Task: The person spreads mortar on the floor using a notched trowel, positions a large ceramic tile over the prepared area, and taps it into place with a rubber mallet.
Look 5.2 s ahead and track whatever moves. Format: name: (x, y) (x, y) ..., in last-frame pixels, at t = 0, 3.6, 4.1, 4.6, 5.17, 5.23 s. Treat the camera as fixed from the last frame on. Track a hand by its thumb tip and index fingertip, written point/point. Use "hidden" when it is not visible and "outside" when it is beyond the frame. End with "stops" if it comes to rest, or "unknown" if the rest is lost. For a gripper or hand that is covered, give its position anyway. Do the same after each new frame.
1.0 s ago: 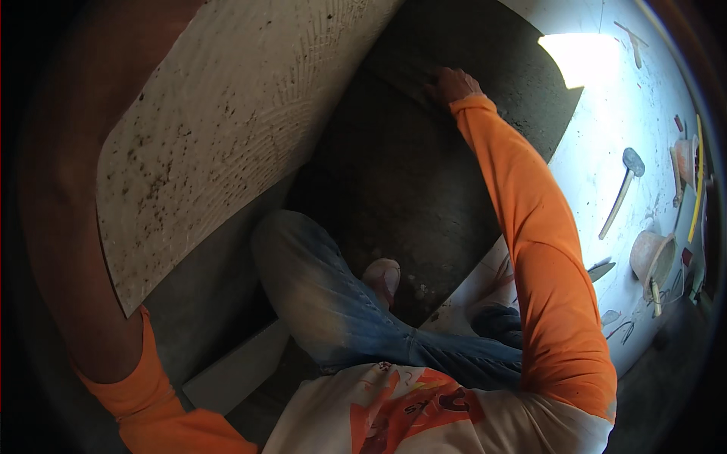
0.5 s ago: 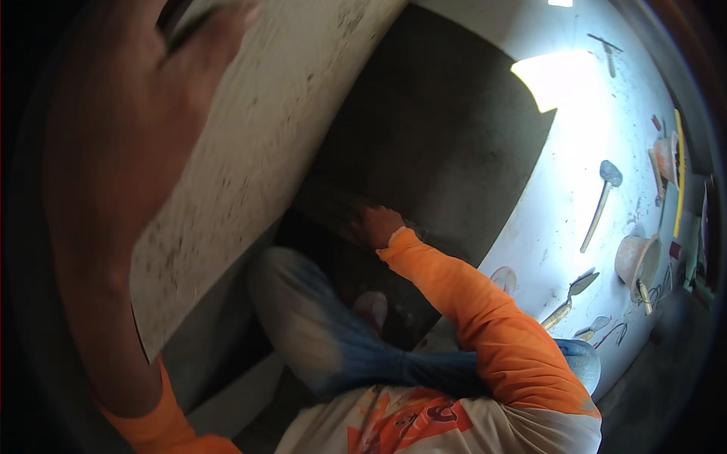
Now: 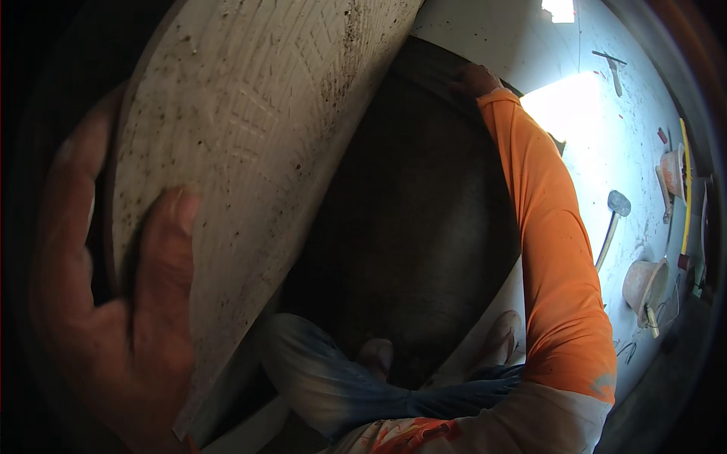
large white ceramic tile: (250, 148) hidden hidden (299, 225) (324, 169) (316, 164)
notched steel trowel: (445, 82) (419, 304) (416, 277) (528, 225) (436, 232) (438, 231)
right hand: (453, 83)/(457, 75) (408, 327)/(409, 319) (427, 294)/(429, 283) (539, 242)/(543, 236) (421, 237)/(425, 219) (420, 228)/(427, 212)

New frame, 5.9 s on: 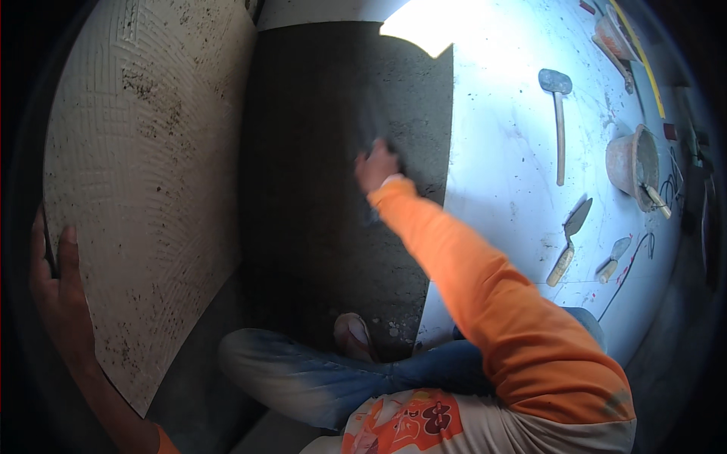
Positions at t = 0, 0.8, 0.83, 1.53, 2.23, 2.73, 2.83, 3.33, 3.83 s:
large white ceramic tile: (148, 187) (148, 197) (149, 198) (149, 234) (129, 261) (114, 240) (113, 233) (119, 191) (136, 169)
notched steel trowel: (370, 148) (337, 205) (338, 205) (292, 215) (308, 250) (325, 113) (328, 85) (315, 78) (391, 79)
left hand: (67, 232)/(44, 206) (64, 226)/(58, 195) (65, 223)/(57, 193) (77, 224)/(52, 195) (71, 224)/(50, 200) (67, 233)/(56, 207) (66, 233)/(53, 208) (73, 235)/(55, 200) (71, 233)/(57, 207)
right hand: (363, 155)/(379, 147) (351, 215)/(367, 202) (347, 216)/(363, 203) (300, 218)/(313, 202) (322, 260)/(321, 238) (330, 122)/(319, 109) (332, 90)/(325, 75) (309, 80)/(322, 70) (388, 81)/(395, 72)

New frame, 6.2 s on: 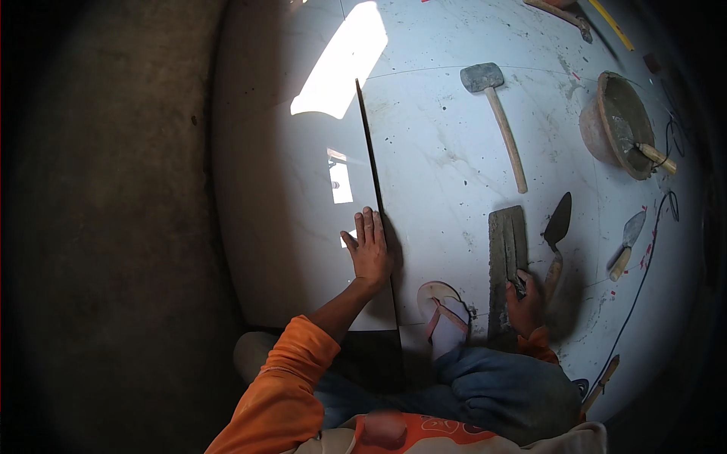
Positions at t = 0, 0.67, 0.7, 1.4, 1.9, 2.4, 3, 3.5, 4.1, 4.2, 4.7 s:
large white ceramic tile: (298, 204) (294, 203) (294, 204) (290, 202) (292, 205) (301, 224) (315, 219) (324, 219) (323, 219) (320, 221) (310, 227)
rubber mallet with wooden handle: (498, 113) (498, 113) (498, 113) (498, 113) (498, 113) (498, 113) (459, 105) (459, 108) (454, 112) (450, 111) (444, 112)
left hand: (382, 250)/(371, 214) (383, 251)/(391, 216) (383, 250)/(390, 215) (380, 248)/(388, 217) (376, 258)/(362, 230) (280, 253)/(258, 246) (297, 205)/(273, 189) (244, 208)/(227, 217) (237, 196)/(219, 208) (235, 196)/(218, 210) (228, 203)/(216, 214)
right hand: (510, 285)/(518, 273) (509, 289)/(521, 274) (509, 288)/(522, 273) (377, 289)/(391, 281) (368, 303)/(386, 285) (505, 156)/(522, 136) (474, 136)/(484, 136) (475, 139)/(484, 136) (473, 147)/(481, 142) (470, 148)/(478, 143) (464, 150)/(475, 143)

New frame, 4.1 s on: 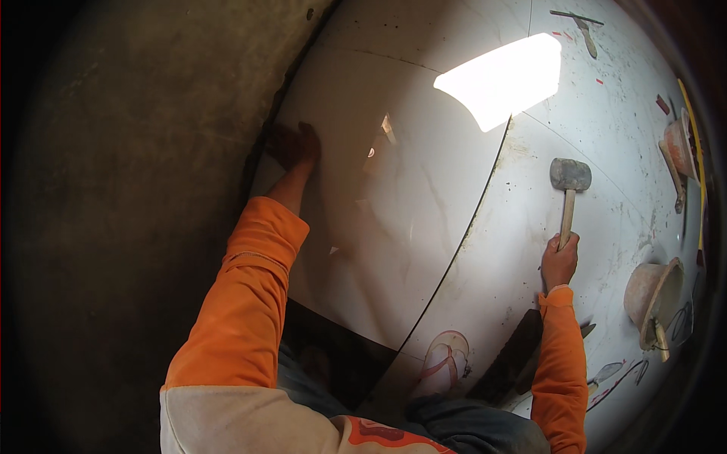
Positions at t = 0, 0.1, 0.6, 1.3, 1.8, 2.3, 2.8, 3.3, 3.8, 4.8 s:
large white ceramic tile: (375, 199) (370, 199) (353, 194) (372, 185) stops
rubber mallet with wooden handle: (569, 200) (567, 198) (563, 195) (507, 213) (428, 245) (444, 205) (446, 179) (372, 371) (346, 371) (368, 352)
left hand: (302, 122)/(273, 122) (299, 121)/(270, 124) (283, 121)/(262, 125) (393, 141)/(381, 107) (428, 99)/(421, 65) (429, 102)/(424, 67) (424, 98)/(421, 67) (362, 229)/(369, 194) (365, 229)/(373, 195) (365, 214)/(372, 179)
right hand: (558, 236)/(565, 236) (556, 236)/(564, 235) (552, 235)/(562, 235) (503, 258)/(517, 255) (449, 281)/(466, 282) (456, 239)/(471, 250) (463, 221)/(479, 227) (386, 391)/(406, 384) (362, 390)/(379, 386) (374, 377)/(392, 378)

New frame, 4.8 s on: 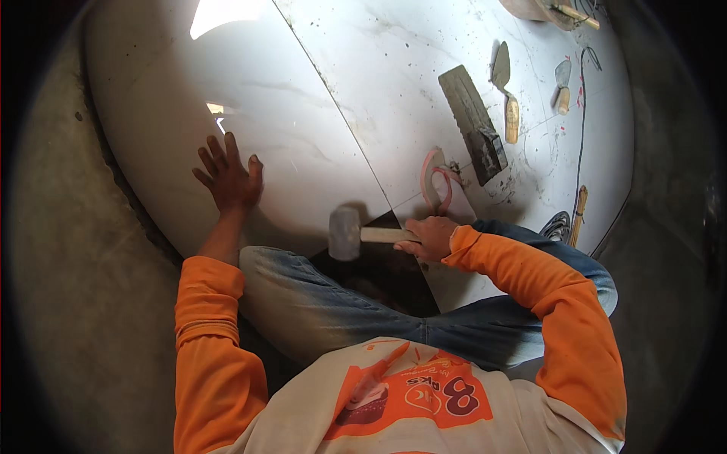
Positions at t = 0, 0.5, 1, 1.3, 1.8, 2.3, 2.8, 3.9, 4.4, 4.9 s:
rubber mallet with wooden handle: (368, 235) (289, 127) (248, 69) (257, 71) (273, 70) (307, 79) (272, 103) (208, 134) (223, 114) (220, 137)
left hand: (252, 159)/(228, 134) (245, 143)/(217, 121) (201, 65)/(177, 54) (195, 57)/(172, 48) (193, 64)/(170, 54) (180, 81)/(157, 69) (151, 98)/(121, 110) (156, 104)/(130, 100) (164, 90)/(152, 74) unknown
right hand: (398, 247)/(413, 234) (309, 151)/(331, 156) (269, 78)/(299, 79) (274, 81)/(299, 82) (285, 87)/(301, 95) (316, 102)/(324, 101) (294, 119)/(304, 109) (206, 141)/(227, 143) (224, 125)/(244, 137) (219, 133)/(244, 141)

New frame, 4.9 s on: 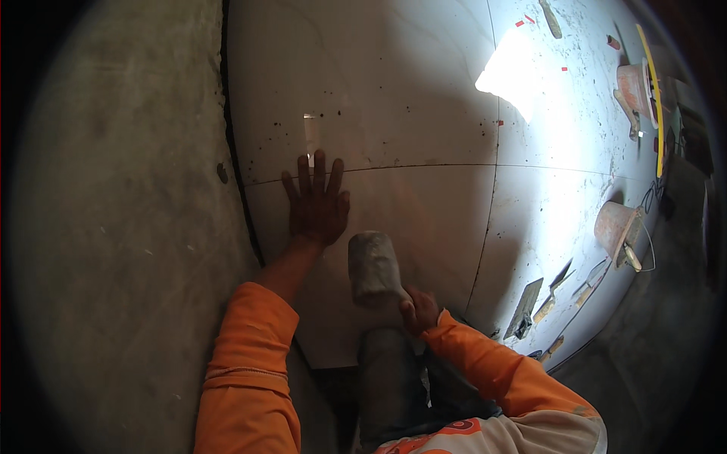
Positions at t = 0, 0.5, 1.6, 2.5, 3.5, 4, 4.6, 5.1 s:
rubber mallet with wooden handle: (383, 278) (391, 273) (353, 292) (339, 324) (344, 311) (352, 303) (355, 305) (348, 302)
right hand: (396, 291)/(399, 288) (399, 303)/(400, 295) (379, 319)/(390, 309) (362, 328)/(372, 310) (378, 317)/(388, 303) (380, 312)/(392, 301) (385, 316)/(396, 307) (383, 316)/(393, 308)

